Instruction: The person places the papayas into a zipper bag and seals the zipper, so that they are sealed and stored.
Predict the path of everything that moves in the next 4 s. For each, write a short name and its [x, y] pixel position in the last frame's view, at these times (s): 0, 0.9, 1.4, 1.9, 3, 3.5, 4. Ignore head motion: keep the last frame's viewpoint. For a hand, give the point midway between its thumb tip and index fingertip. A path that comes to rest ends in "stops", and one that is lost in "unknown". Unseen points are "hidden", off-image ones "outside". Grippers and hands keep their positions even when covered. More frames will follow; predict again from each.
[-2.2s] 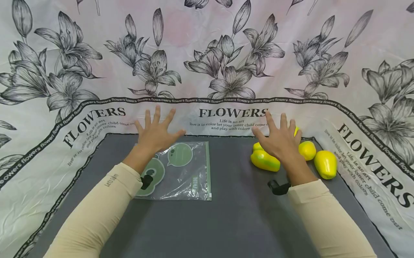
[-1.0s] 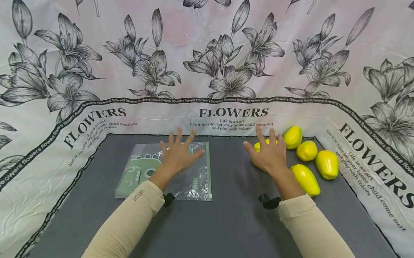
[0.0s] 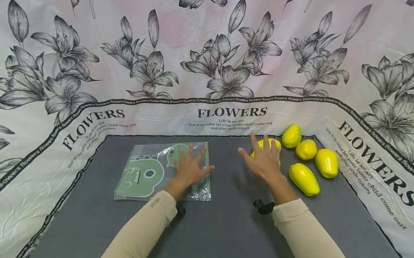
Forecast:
clear zipper bag with green dinosaur print: [165, 171] [165, 171] [165, 171] [165, 171] [171, 174] [173, 173] [174, 170]
right hand: [249, 141] [247, 144] [244, 146] [239, 149] [217, 163] stops

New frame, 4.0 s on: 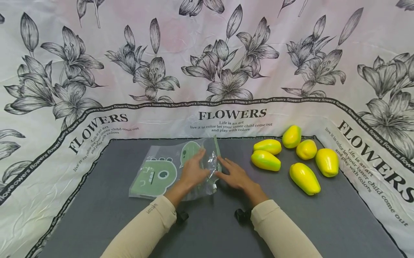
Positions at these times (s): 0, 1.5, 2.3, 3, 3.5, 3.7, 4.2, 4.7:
right hand: [220, 164] [223, 159] [240, 155] [265, 149] [276, 149] [276, 150] [275, 153] [273, 157]

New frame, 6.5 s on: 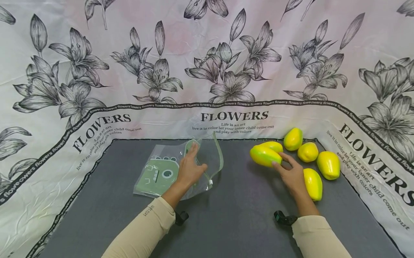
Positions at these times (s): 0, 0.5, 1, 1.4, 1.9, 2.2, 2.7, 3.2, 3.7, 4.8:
clear zipper bag with green dinosaur print: [179, 168] [178, 168] [179, 169] [179, 169] [179, 168] [179, 168] [179, 168] [180, 166] [181, 165] [183, 161]
yellow-green papaya: [267, 156] [260, 152] [251, 152] [242, 152] [230, 154] [224, 157] [220, 157] [216, 158] [204, 158] [201, 154]
left hand: [203, 154] [204, 153] [204, 153] [204, 153] [205, 153] [205, 152] [205, 151] [205, 149] [203, 148] [200, 143]
right hand: [278, 156] [274, 152] [265, 152] [256, 153] [243, 154] [238, 156] [232, 155] [231, 155] [231, 156] [257, 159]

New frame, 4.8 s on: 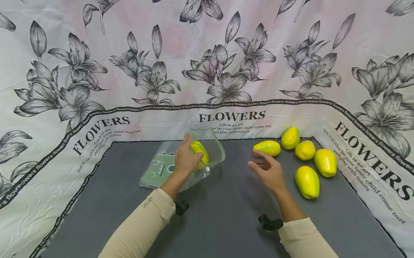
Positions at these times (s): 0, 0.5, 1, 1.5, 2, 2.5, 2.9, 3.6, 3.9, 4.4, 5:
yellow-green papaya: [307, 182] [307, 182] [307, 182] [307, 182] [307, 182] [305, 180] [304, 175] [293, 164] [284, 160] [272, 156] [251, 151]
right hand: [254, 157] [268, 161] [290, 167] [309, 176] [315, 184] [316, 186] [319, 180] [312, 170] [304, 166] [291, 160] [269, 152]

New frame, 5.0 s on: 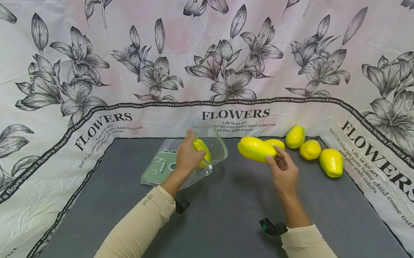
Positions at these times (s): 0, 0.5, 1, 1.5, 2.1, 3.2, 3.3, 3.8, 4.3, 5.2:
yellow-green papaya: [201, 153] [202, 152] [201, 152] [199, 153] [198, 155] [198, 165] stops
yellow-green papaya: [257, 150] [234, 147] [222, 150] [214, 151] [210, 154] [209, 160] stops
right hand: [274, 151] [250, 146] [235, 146] [226, 147] [221, 152] [222, 154] [223, 154] [237, 148] [256, 142] [282, 137]

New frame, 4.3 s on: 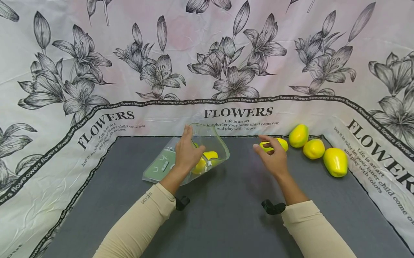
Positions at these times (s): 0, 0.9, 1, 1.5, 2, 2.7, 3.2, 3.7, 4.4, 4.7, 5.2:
yellow-green papaya: [274, 145] [274, 145] [274, 145] [274, 145] [274, 145] [274, 147] [274, 148] [274, 149] [269, 143] [263, 139] [251, 138]
right hand: [260, 141] [285, 136] [286, 137] [284, 139] [284, 141] [284, 142] [284, 144] [286, 145] [281, 140] [275, 137] [263, 134]

